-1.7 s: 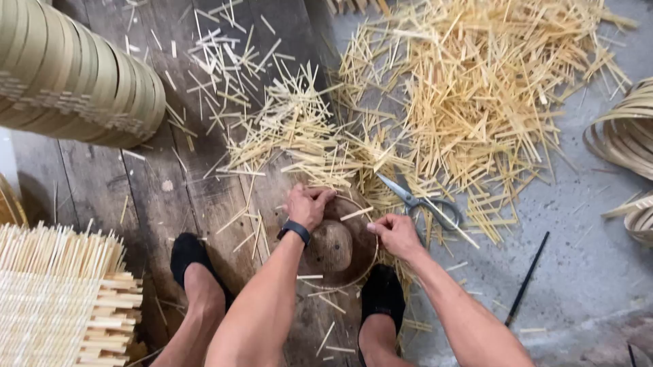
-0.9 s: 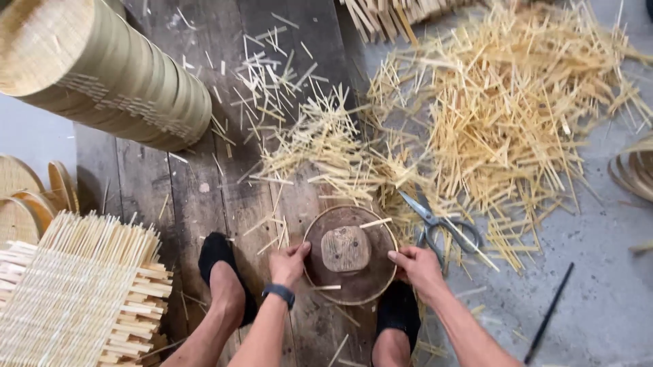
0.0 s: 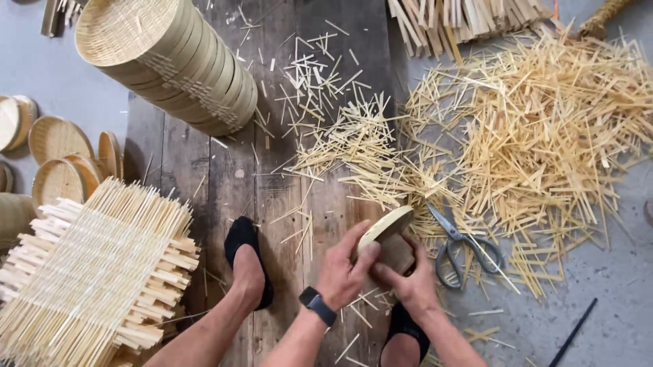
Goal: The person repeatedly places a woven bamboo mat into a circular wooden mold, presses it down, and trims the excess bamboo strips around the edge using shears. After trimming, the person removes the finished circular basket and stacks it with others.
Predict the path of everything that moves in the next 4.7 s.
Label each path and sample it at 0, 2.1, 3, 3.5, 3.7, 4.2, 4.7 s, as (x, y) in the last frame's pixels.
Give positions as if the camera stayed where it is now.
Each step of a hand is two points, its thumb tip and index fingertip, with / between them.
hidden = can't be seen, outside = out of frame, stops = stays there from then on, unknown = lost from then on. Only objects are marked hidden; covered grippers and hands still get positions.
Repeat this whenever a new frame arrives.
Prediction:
round wooden mold: (393, 248) hidden (374, 244) hidden hidden hidden hidden
round woven bamboo basket: (383, 228) (97, 34) stops
woven bamboo mat: (90, 277) (90, 277) (96, 252) (355, 242) (353, 241) (350, 233) (343, 217)
left hand: (373, 245)/(367, 223) (185, 105)/(164, 70) (127, 256)/(129, 255) (350, 316)/(364, 298) (347, 327)/(358, 300) (353, 292)/(371, 240) (348, 271)/(356, 240)

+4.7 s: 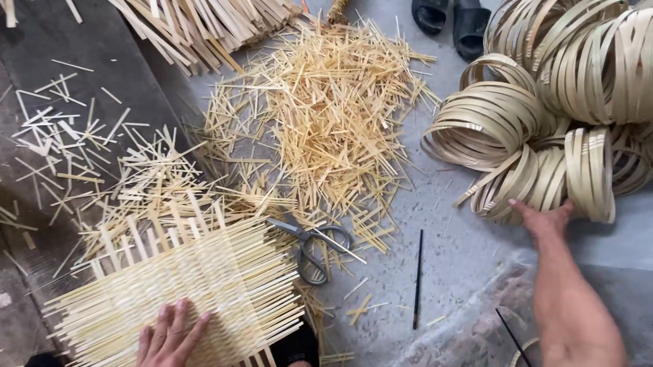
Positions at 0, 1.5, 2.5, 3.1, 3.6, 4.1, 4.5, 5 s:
woven bamboo mat: (179, 296) (188, 308) (189, 329) stops
bundle of bamboo hoops: (541, 181) (446, 255) stops
thin bamboo hoop: hidden hidden (402, 199) outside outside (198, 305) (195, 330) (203, 304)
left hand: (212, 349)/(205, 312) (225, 365)/(218, 301) (223, 340)/(195, 297) (170, 349)/(192, 354) (123, 333)/outside (86, 338)/(113, 340) (70, 338)/(103, 330) (143, 335)/(133, 332)
right hand: (512, 202)/(569, 201) (450, 322)/(443, 310) (399, 230)/(395, 229) outside (180, 360)/(172, 354) (271, 237)/(257, 267) (252, 266)/(253, 276) (250, 273)/(252, 259)

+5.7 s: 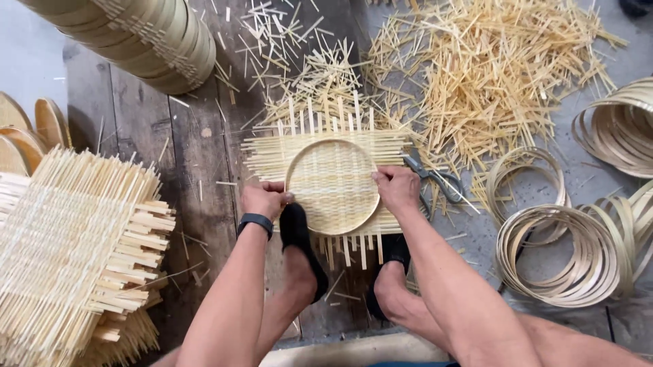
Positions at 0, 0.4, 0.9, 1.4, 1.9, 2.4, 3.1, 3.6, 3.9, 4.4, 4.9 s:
round wooden mold: hidden hidden hidden hidden hidden hidden hidden (331, 159) (329, 177) (345, 178) (343, 177)
woven bamboo mat: (330, 186) (330, 186) (330, 186) (344, 162) (343, 160) (338, 177) (333, 188) (336, 158) (332, 174) (348, 172) (347, 172)
metal shears: (428, 177) (428, 177) (428, 177) (428, 177) (428, 177) (428, 177) (428, 177) (417, 175) (416, 187) (426, 203) (389, 177)
thin bamboo hoop: (333, 187) (335, 184) (334, 190) (346, 172) (344, 176) hidden hidden hidden hidden hidden hidden
left hand: (289, 195)/(284, 188) (291, 182)/(288, 185) (292, 193)/(286, 193) (336, 133)/(338, 128) (334, 134)/(334, 130) (333, 131)/(323, 148) (329, 147)/(327, 147) (326, 216)/(342, 205) (328, 198)/(311, 175) (351, 213)/(357, 167) (357, 200)/(338, 156)
right hand: (374, 176)/(380, 170) (378, 171)/(383, 165) (376, 180)/(380, 171) (330, 220)/(317, 184) (329, 216)/(319, 181) (353, 140)/(351, 143) (445, 119)/(446, 114) (427, 202)/(439, 187) (423, 207)/(433, 191) (421, 207)/(433, 201) (409, 180)/(413, 174)

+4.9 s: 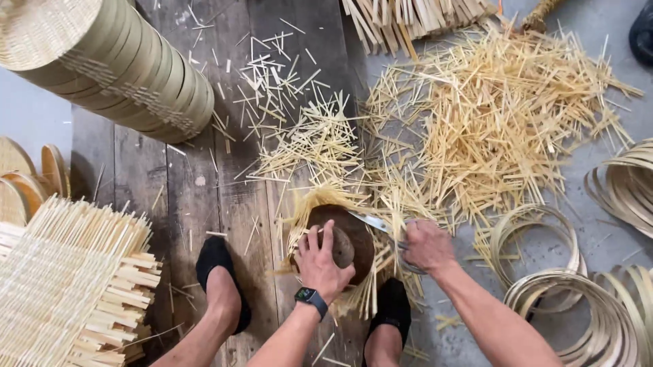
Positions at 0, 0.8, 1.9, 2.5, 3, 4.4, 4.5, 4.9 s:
round wooden mold: (337, 245) (344, 256) (344, 253) (340, 250) (341, 250) (347, 252) (347, 253) (340, 248)
metal shears: (393, 232) (416, 253) (412, 245) (402, 235) hidden (398, 216) (399, 217) (458, 222)
clump of bamboo trimmings: hidden (381, 212) (399, 225) (408, 231) (404, 233) (398, 229) (399, 229) (447, 222)
left hand: (351, 270)/(332, 224) (349, 280)/(356, 233) (363, 268)/(339, 227) (353, 282)/(345, 231) (350, 278)/(344, 226) (358, 280)/(363, 232) (357, 280)/(363, 233) (352, 272)/(350, 227)
right hand: (412, 241)/(415, 235) (421, 241)/(424, 236) (411, 249)/(424, 233) (416, 242)/(419, 233) (424, 241)/(418, 225) (422, 226)/(422, 223) (419, 229)/(419, 225) (452, 245)/(461, 250)

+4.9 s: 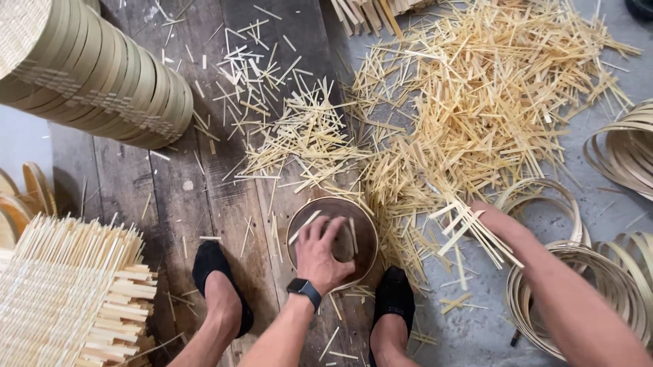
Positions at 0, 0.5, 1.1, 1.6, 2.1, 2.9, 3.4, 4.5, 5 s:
round wooden mold: (333, 243) (328, 238) (328, 243) (338, 254) (338, 248) (341, 232) (347, 244) (405, 248) (364, 256)
woven bamboo mat: (333, 243) (328, 238) (328, 243) (338, 254) (338, 248) (341, 234) (333, 228) (293, 193) outside
metal shears: (454, 204) (462, 225) (440, 222) (444, 234) stops
clump of bamboo trimmings: (444, 204) (404, 196) hidden hidden hidden hidden hidden hidden hidden
left hand: (347, 266)/(341, 220) (345, 263)/(328, 213) (309, 208)/(299, 197) (342, 204)/(333, 203) (304, 207)/(300, 203) (322, 269)/(328, 267) (318, 256)/(314, 240) (311, 238)/(315, 222) (19, 74)/(30, 62)
right hand: (450, 227)/(459, 231) (464, 235)/(468, 232) (440, 239)/(455, 229) (374, 237)/(376, 236) (378, 239)/(379, 236) (376, 258)/(371, 260) (343, 273)/(364, 218) (438, 250)/(414, 239) (399, 251)/(375, 247)

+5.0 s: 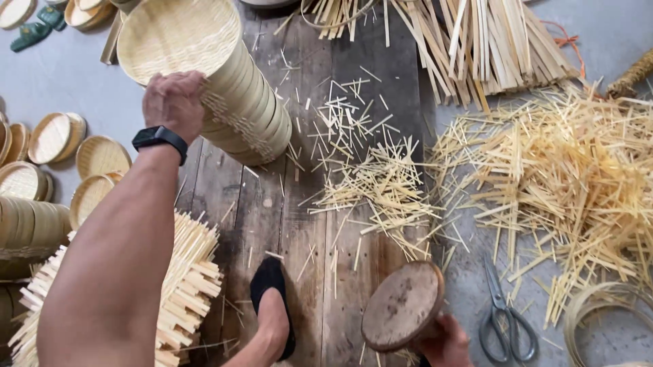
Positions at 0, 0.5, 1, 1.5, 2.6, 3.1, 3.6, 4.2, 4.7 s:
round wooden mold: (404, 307) (402, 290) (399, 273) (380, 254) hidden hidden hidden hidden hidden
woven bamboo mat: (179, 39) (174, 41) (172, 56) (172, 56) (172, 56) (172, 56) (172, 56) (172, 56) hidden
woven bamboo mat: (143, 285) (143, 285) (143, 285) (100, 288) (368, 260) (373, 263) (373, 259) (361, 277) (361, 277)
thin bamboo hoop: hidden hidden hidden hidden hidden (631, 347) (648, 304) outside outside
left hand: (196, 86)/(205, 79) (185, 86)/(193, 75) (187, 220)/(193, 199) (174, 273)/(177, 272) (356, 314)/(382, 273) (367, 319)/(394, 275) (379, 312)/(391, 266) (410, 289)/(421, 317) (414, 285)/(422, 321)

